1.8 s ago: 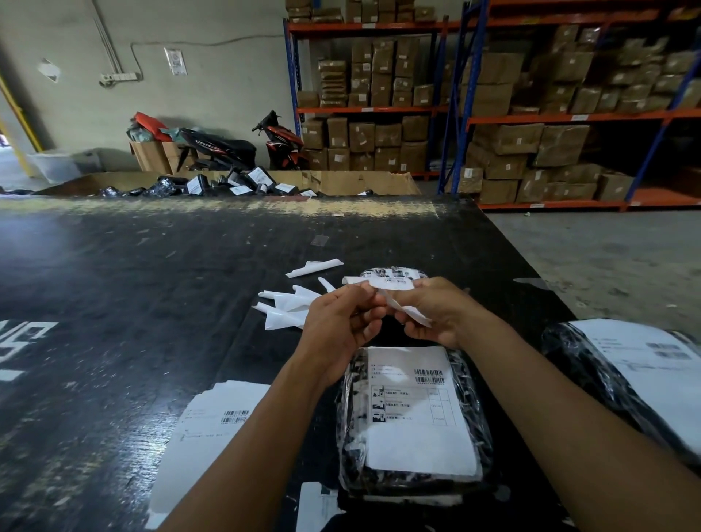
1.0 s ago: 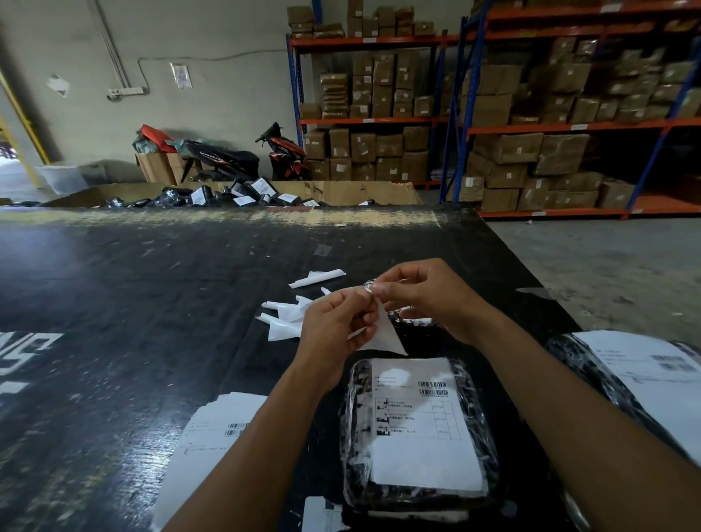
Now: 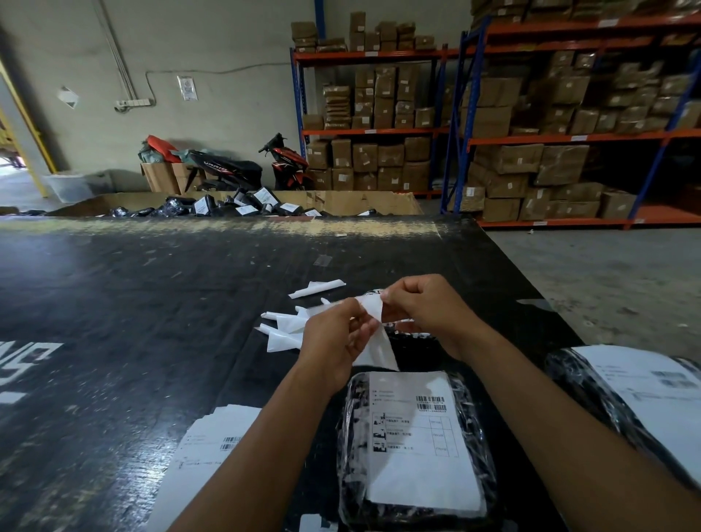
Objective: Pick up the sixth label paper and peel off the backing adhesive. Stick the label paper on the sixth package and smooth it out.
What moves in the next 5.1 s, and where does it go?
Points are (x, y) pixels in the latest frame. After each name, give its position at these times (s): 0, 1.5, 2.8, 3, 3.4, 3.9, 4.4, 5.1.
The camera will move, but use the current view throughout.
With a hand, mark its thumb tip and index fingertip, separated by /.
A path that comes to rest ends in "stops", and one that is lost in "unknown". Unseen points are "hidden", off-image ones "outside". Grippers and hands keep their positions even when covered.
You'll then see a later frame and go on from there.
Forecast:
white printed shipping label: (376, 335) (373, 291) (362, 267) (347, 276) (330, 273) (347, 254) (388, 256) (397, 297)
white label backing paper: hidden (324, 297) (297, 311) (305, 321) (298, 324) stops
left hand: (365, 312)/(371, 312) (311, 301)/(313, 303) (283, 316)/(285, 310) (288, 315)/(291, 313) (320, 250)/(324, 276) (338, 251)/(342, 245) (370, 244)/(376, 238) (376, 294)/(372, 295)
right hand: (381, 292)/(379, 306) (427, 291)/(414, 291) (394, 264)/(380, 260) (383, 268)/(370, 269) (349, 259)/(344, 267) (346, 294)/(347, 286) (422, 243)/(417, 258) (413, 297)/(415, 297)

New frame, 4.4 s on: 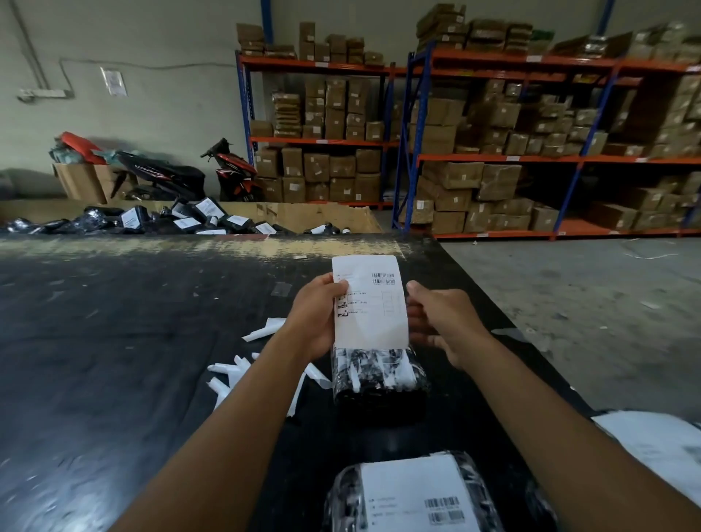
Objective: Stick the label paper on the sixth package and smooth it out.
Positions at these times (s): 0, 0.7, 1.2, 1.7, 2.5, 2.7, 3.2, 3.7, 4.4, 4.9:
white printed shipping label: (370, 303) (377, 345) (380, 345) (380, 350) stops
left hand: (346, 287)/(352, 278) (351, 340)/(347, 341) (354, 336)/(340, 334) (354, 341)/(332, 336) (355, 346)/(334, 347) (353, 345)/(330, 351) (367, 358)/(370, 348) stops
right hand: (408, 287)/(402, 302) (393, 341)/(396, 342) (397, 335)/(402, 336) (398, 338)/(412, 334) (395, 345)/(406, 339) (391, 346)/(415, 345) (412, 327)/(407, 340) (376, 335)/(368, 325) (387, 329)/(380, 325) (403, 322)/(407, 343)

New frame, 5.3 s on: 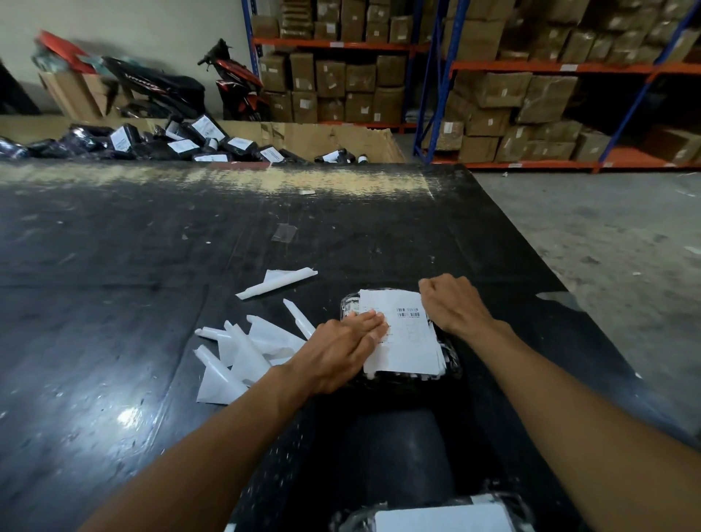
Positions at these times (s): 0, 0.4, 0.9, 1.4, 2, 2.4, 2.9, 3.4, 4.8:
left hand: (381, 330)/(385, 316) (378, 332)/(384, 315) (382, 336)/(388, 314) (379, 348)/(386, 319) (379, 355)/(382, 319) (377, 353)/(381, 318) (381, 355)/(379, 314) (364, 410)/(376, 364) (337, 341)/(349, 319)
right hand: (431, 278)/(436, 306) (446, 323)/(440, 325) (423, 326)/(418, 311) (417, 365)/(412, 327) (444, 408)/(437, 387) (449, 412)/(440, 382) (422, 349)/(418, 316) stops

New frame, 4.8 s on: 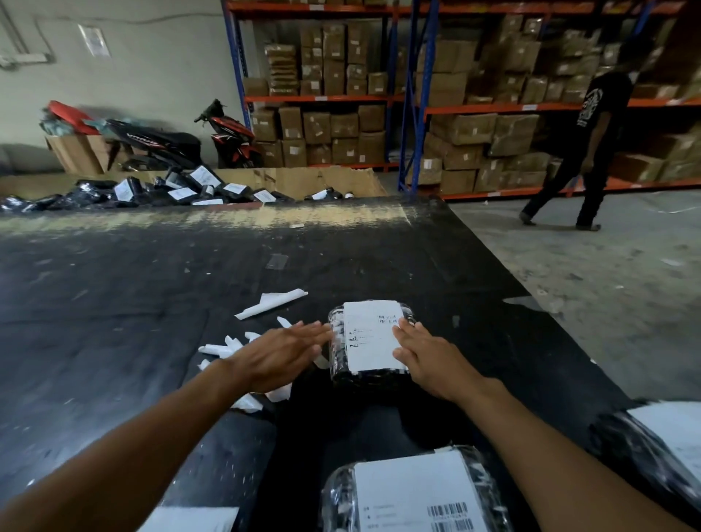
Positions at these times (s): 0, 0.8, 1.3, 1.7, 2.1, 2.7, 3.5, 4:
white printed shipping label: (373, 335) (373, 335) (373, 335) (373, 335) (377, 334) (382, 310) (413, 387) outside
black plastic-wrapped package: (372, 344) (372, 344) (372, 344) (372, 344) (375, 344) (380, 319) (402, 387) outside
left hand: (323, 343)/(335, 326) (335, 306)/(341, 310) (318, 306)/(312, 322) (362, 331)/(341, 306) (353, 327)/(327, 311) (357, 302)/(339, 292) (360, 357)/(356, 363) (373, 520)/outside
right hand: (396, 348)/(393, 322) (396, 348)/(393, 322) (396, 349)/(393, 323) (396, 336)/(393, 324) (397, 330)/(409, 320) (406, 301)/(407, 312) (445, 346)/(452, 378) (507, 517)/outside

